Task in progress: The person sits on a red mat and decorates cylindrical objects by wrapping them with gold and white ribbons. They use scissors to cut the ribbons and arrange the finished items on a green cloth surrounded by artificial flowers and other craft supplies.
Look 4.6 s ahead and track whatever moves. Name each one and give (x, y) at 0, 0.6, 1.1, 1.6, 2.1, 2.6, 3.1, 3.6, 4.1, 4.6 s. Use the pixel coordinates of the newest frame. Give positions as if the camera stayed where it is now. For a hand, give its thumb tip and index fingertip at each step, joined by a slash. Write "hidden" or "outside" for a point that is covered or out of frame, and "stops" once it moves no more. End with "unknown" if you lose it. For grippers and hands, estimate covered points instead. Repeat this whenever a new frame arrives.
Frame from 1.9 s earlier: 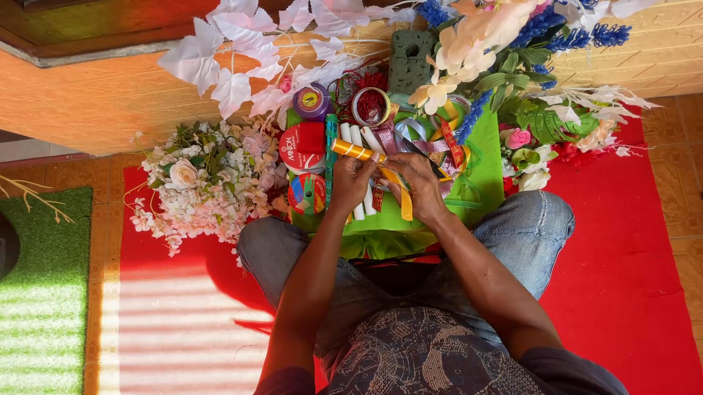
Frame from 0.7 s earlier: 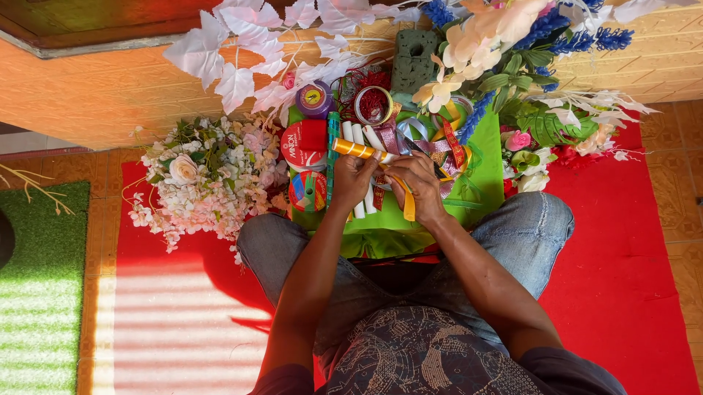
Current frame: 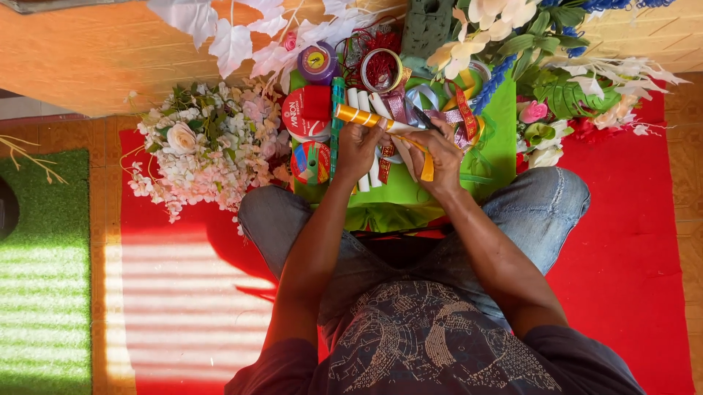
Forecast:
gold satin ribbon: (409, 140) (416, 132) (416, 132) (416, 131) (401, 127) (394, 131) (392, 133) stops
left hand: (382, 122)/(384, 126) (392, 138)/(397, 131) (395, 139)/(401, 125) (394, 133)/(403, 122) (390, 127)/(384, 108) (381, 124)/(383, 103) (388, 130)/(392, 108) (384, 131)/(392, 110) stops
right hand: (408, 139)/(405, 137) (424, 126)/(426, 121) (425, 124)/(423, 121) (420, 126)/(420, 119) (423, 123)/(422, 119) (430, 120)/(423, 121) (399, 146)/(402, 144) stops

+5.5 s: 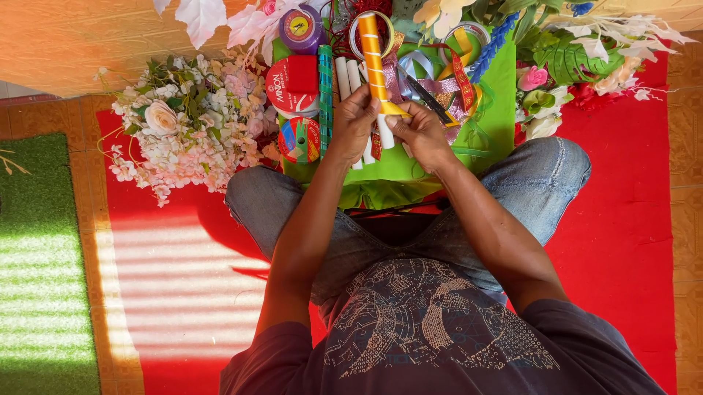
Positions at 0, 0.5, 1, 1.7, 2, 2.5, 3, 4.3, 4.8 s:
white tube wrapped in gold ribbon: (377, 81) (369, 69) (366, 68) (361, 69) (356, 72) (362, 73) (354, 82) (357, 81) (361, 82)
gold satin ribbon: (383, 101) (378, 94) (375, 92) (369, 83) (359, 78) (358, 68) (346, 73) stops
left hand: (379, 99)/(383, 82) (373, 98)/(376, 82) (380, 101)/(379, 80) (373, 97)/(372, 80) (368, 90)/(367, 83) (358, 92)/(372, 85) (365, 92)/(361, 81) (383, 104)/(352, 62) (381, 101)/(356, 63)
right hand: (389, 119)/(389, 117) (381, 131)/(380, 118) (380, 128)/(381, 115) (384, 124)/(387, 109) (386, 125)/(411, 83) (390, 116)/(389, 89) (390, 120)/(386, 97) (390, 118)/(390, 92) (385, 123)/(388, 95)

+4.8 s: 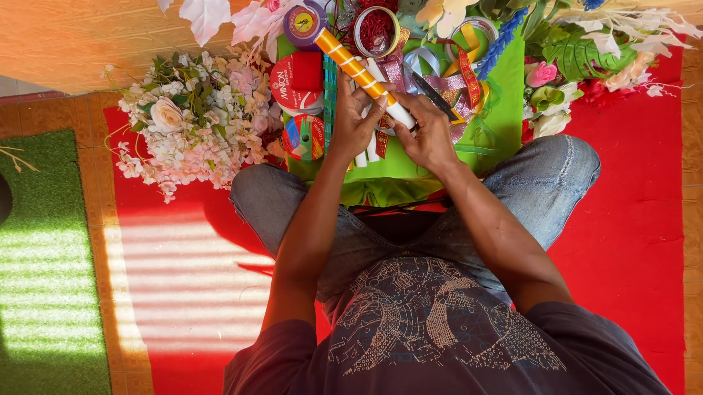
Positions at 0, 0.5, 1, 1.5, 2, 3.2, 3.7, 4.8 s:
white tube wrapped in gold ribbon: (366, 79) (364, 83) (365, 83) (375, 76) (333, 55) (330, 53) (328, 57) (360, 66)
gold satin ribbon: (355, 67) (354, 71) (356, 76) (368, 67) (320, 42) (320, 40) (315, 43) (350, 48)
copper glitter ribbon strip: (398, 47) (398, 47) (398, 47) (398, 47) (398, 47) (398, 47) (387, 51) (404, 81)
pink glitter ribbon: (444, 86) (444, 86) (444, 86) (444, 86) (444, 86) (424, 58) (422, 66) (422, 66)
left hand: (386, 98)/(361, 59) (386, 97)/(363, 71) (396, 94)/(367, 74) (397, 104)/(384, 86) (351, 71)/(343, 60) (354, 75)/(347, 70) (350, 75)/(344, 68) (375, 89)/(374, 72)
right hand: (391, 120)/(393, 93) (385, 125)/(397, 93) (393, 112)/(395, 100) (394, 108)/(393, 95) (437, 74)/(433, 61) (429, 77)/(430, 75) (399, 78)/(386, 86) (423, 98)/(418, 90)

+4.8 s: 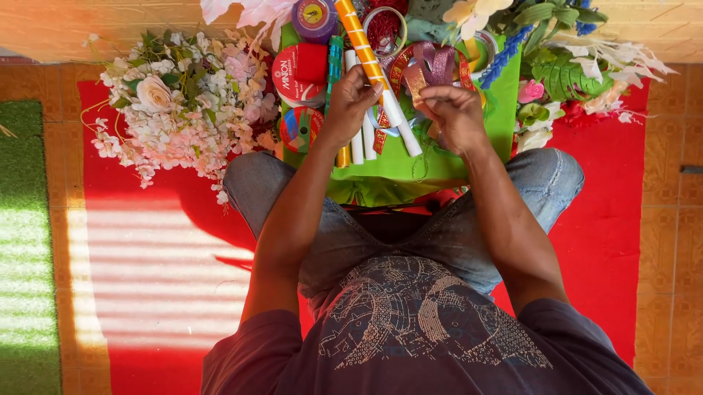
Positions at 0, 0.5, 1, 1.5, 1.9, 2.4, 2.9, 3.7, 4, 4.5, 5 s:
white tube wrapped in gold ribbon: (370, 63) (370, 63) (337, 54) (340, 55) (342, 57) (352, 64) (350, 62) (352, 62) (352, 62) (360, 64) (368, 65)
gold satin ribbon: (361, 44) (362, 45) (324, 38) (328, 40) (330, 40) (343, 51) (341, 47) (341, 46) (343, 47) (350, 44) (360, 47)
copper glitter ribbon strip: (415, 81) (415, 90) (384, 117) (387, 135) stops
left hand: (383, 87)/(382, 71) (382, 87)/(380, 75) (352, 66)/(348, 59) (353, 68)/(348, 59) (356, 71)/(353, 63) (361, 71)/(357, 65) (361, 71)/(356, 65) (364, 73)/(358, 64) (365, 74)/(360, 65) (375, 82)/(370, 71) (383, 90)/(378, 76)
right hand: (427, 101)/(423, 92) (423, 96)/(419, 92) (394, 128)/(391, 123) (425, 105)/(419, 102) (425, 112)/(420, 112) (423, 110)/(419, 110) (416, 117)/(413, 116) (413, 119)/(410, 112) (414, 117)/(411, 111) (495, 77)/(493, 80) (493, 74)/(485, 84)

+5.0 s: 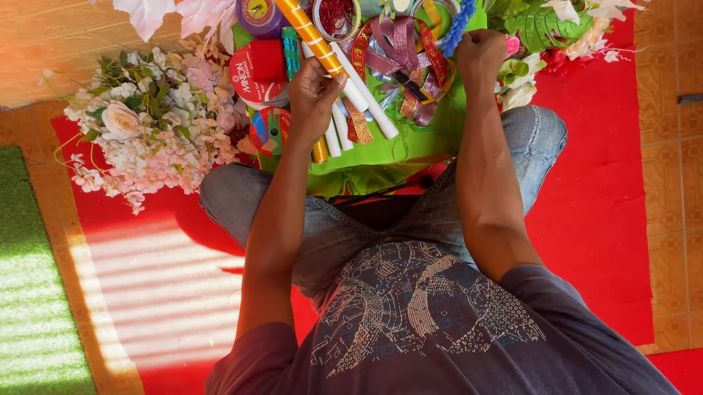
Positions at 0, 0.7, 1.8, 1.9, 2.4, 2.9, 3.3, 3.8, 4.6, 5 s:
white tube wrapped in gold ribbon: (324, 53) (325, 52) (325, 51) (324, 51) (310, 52) (310, 57) (323, 64) (326, 65) (340, 55) (343, 54)
gold satin ribbon: (311, 35) (313, 36) (312, 35) (311, 34) (295, 38) (299, 49) (313, 56) (318, 58) (331, 40) (337, 38)
left hand: (344, 76)/(337, 63) (346, 77)/(338, 63) (345, 76)/(338, 62) (345, 75)/(336, 61) (335, 70)/(326, 59) (343, 73)/(332, 66) (355, 77)/(342, 71) (359, 79)/(346, 71) (360, 85)/(354, 64) (360, 84)/(352, 61)
right hand: (463, 36)/(456, 49) (468, 51)/(457, 46) (470, 51)/(469, 36) (474, 55)/(461, 45) (401, 73)/(400, 73) (344, 111)/(356, 77) (359, 99)/(363, 73) (367, 93)/(375, 64) (368, 86)/(383, 60) (362, 91)/(375, 67)

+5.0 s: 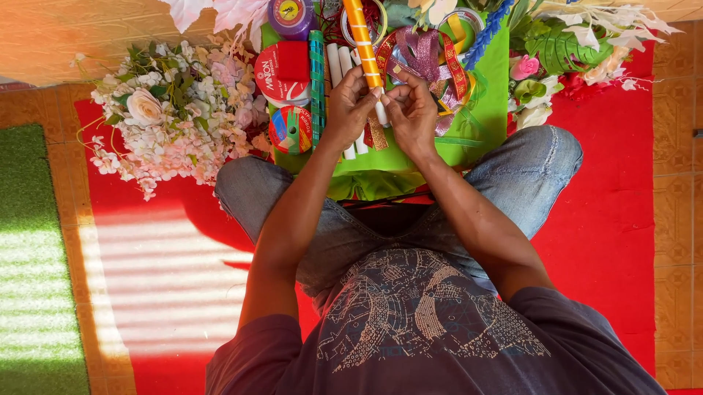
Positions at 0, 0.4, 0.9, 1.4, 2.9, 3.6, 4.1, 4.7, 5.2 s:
white tube wrapped in gold ribbon: (368, 59) (363, 60) (368, 62) (368, 63) (326, 52) (337, 55) (340, 55) (356, 58) (360, 62)
gold satin ribbon: (364, 44) (359, 45) (362, 46) (364, 48) (318, 38) (330, 42) (331, 41) (351, 43) (357, 47)
copper glitter ribbon strip: (377, 131) (377, 131) (377, 131) (377, 131) (377, 131) (373, 113) (379, 97) (390, 92) (386, 103)
left hand: (381, 90)/(376, 67) (378, 87)/(372, 65) (380, 89)/(374, 67) (381, 91)/(373, 66) (335, 65)/(326, 43) (346, 68)/(334, 43) (348, 70)/(337, 45) (364, 85)/(362, 61) (369, 88)/(369, 63)
right hand: (383, 97)/(397, 74) (390, 93)/(387, 95) (390, 94)/(386, 96) (386, 95)/(386, 97) (419, 77)/(414, 81) (380, 118)/(374, 108) (381, 103)/(393, 106) (393, 93)/(395, 76) (390, 98)/(390, 91)

